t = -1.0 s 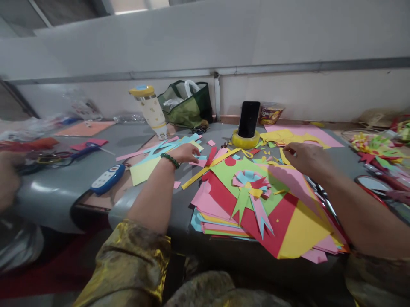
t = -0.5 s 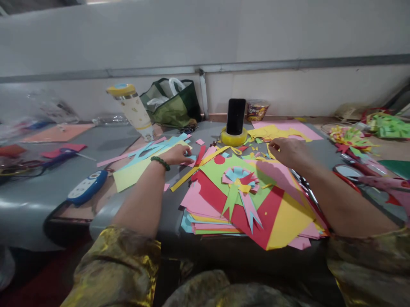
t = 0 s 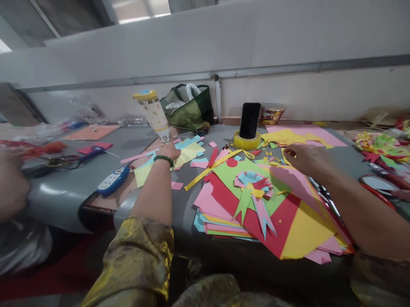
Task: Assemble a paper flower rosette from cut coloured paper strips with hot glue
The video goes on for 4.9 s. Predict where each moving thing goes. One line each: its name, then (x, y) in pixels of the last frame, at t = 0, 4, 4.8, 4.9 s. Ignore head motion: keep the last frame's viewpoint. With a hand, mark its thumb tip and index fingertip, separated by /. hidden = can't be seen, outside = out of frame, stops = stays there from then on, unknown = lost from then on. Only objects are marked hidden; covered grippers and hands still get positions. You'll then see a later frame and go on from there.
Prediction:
right hand: (286, 153)/(284, 158) (278, 163)/(272, 164) (281, 162)/(275, 165) (281, 162)/(276, 165)

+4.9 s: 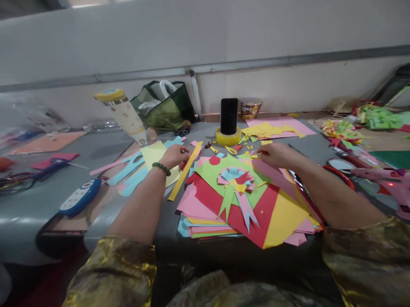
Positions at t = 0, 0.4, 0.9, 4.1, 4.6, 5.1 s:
pale yellow paper sheet: (156, 158) (156, 158) (156, 158) (160, 122) (163, 112) (228, 135)
left hand: (189, 157)/(189, 156) (194, 164)/(190, 166) (193, 165)/(193, 162) (171, 123)/(170, 116) (208, 125)/(213, 97) (232, 170)/(227, 158)
right hand: (260, 155)/(257, 158) (262, 154)/(258, 157) (262, 154)/(258, 157) (246, 152)/(243, 135) (270, 127)/(245, 120) (292, 135)/(289, 120)

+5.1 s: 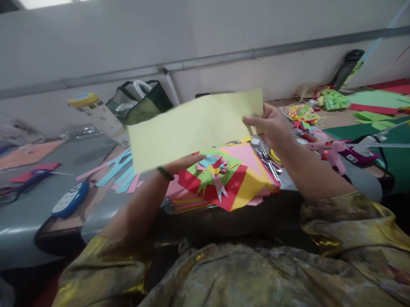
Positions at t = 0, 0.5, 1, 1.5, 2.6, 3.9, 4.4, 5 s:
pale yellow paper sheet: (197, 128) (234, 118) (255, 102) (229, 128) (217, 180) (217, 183) stops
multicoloured paper rosette: (212, 168) (215, 167) (173, 143) (164, 160) stops
left hand: (205, 157)/(202, 148) (207, 164)/(207, 161) (170, 136)/(167, 138) unknown
right hand: (241, 122)/(242, 110) (253, 119)/(254, 114) (278, 101)/(280, 101) (249, 120)/(247, 111) (239, 186)/(232, 186) (250, 183)/(238, 186) (249, 183)/(239, 188) (247, 185)/(240, 190)

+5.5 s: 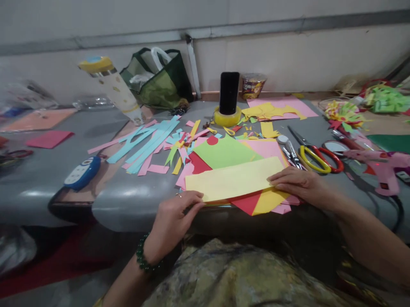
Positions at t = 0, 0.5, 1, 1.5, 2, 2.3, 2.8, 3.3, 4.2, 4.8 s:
left hand: (201, 199)/(203, 206) (195, 183)/(194, 190) (196, 184)/(193, 189) (195, 193)/(195, 198) (196, 182)/(195, 187) (196, 176)/(193, 183) (195, 175)/(193, 181) (197, 176)/(194, 181) (211, 188)/(222, 180) (221, 229)/(230, 185)
right hand: (277, 186)/(268, 189) (273, 172)/(276, 180) (271, 171)/(277, 178) (282, 179)/(281, 185) (280, 171)/(284, 179) (270, 165)/(277, 171) (271, 166)/(276, 171) (271, 166)/(276, 171) (275, 178)/(256, 177) (277, 188)/(256, 180)

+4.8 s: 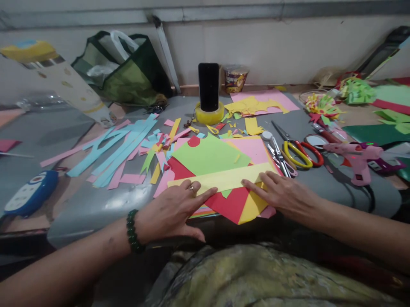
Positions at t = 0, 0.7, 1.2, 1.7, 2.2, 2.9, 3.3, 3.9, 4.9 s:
pale yellow paper sheet: (222, 181) (222, 182) (223, 180) (224, 178) (217, 174) (223, 176) (220, 178) hidden (228, 180)
black and silver craft knife: (277, 157) (277, 157) (277, 157) (277, 157) (288, 163) (308, 189) (304, 188) (309, 194) (304, 191)
left hand: (207, 241)/(215, 190) (195, 233)/(182, 198) (235, 243)/(222, 184) (237, 213)/(223, 189) (249, 177)/(244, 164) (249, 167)/(246, 171) (260, 181)/(263, 167) unknown
right hand: (263, 189)/(242, 182) (293, 193)/(265, 182) (234, 210)/(227, 189) (291, 175)/(289, 177) (304, 172)/(298, 173) (319, 194)/(308, 193) (307, 193)/(297, 190) (310, 196)/(299, 194) (307, 195)/(294, 190)

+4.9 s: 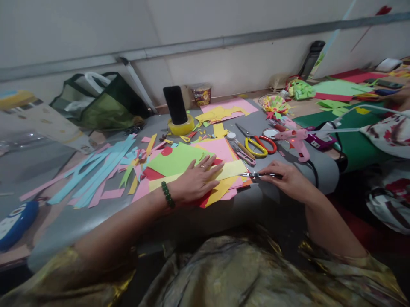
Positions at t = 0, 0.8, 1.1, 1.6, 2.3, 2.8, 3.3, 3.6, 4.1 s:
pale yellow paper sheet: (197, 177) (199, 178) (207, 177) (210, 178) (209, 177) (203, 179) (211, 177) stops
black and silver craft knife: (263, 175) (255, 178) (252, 179) (252, 182) (228, 187) (232, 183) (238, 185) (232, 187) (216, 191)
left hand: (222, 179)/(225, 164) (215, 181)/(222, 169) (220, 178)/(225, 165) (206, 183)/(214, 172) (207, 184)/(214, 171) (189, 187)/(198, 173) (200, 185)/(207, 171) (199, 184)/(206, 171) (195, 179)/(203, 169)
right hand: (259, 176)/(254, 176) (250, 180)/(247, 180) (249, 180)/(245, 180) (249, 183)/(246, 184) (231, 188)/(229, 190) (233, 184)/(233, 186) (235, 185)/(235, 188) (232, 187)/(231, 189) (218, 193)/(216, 195)

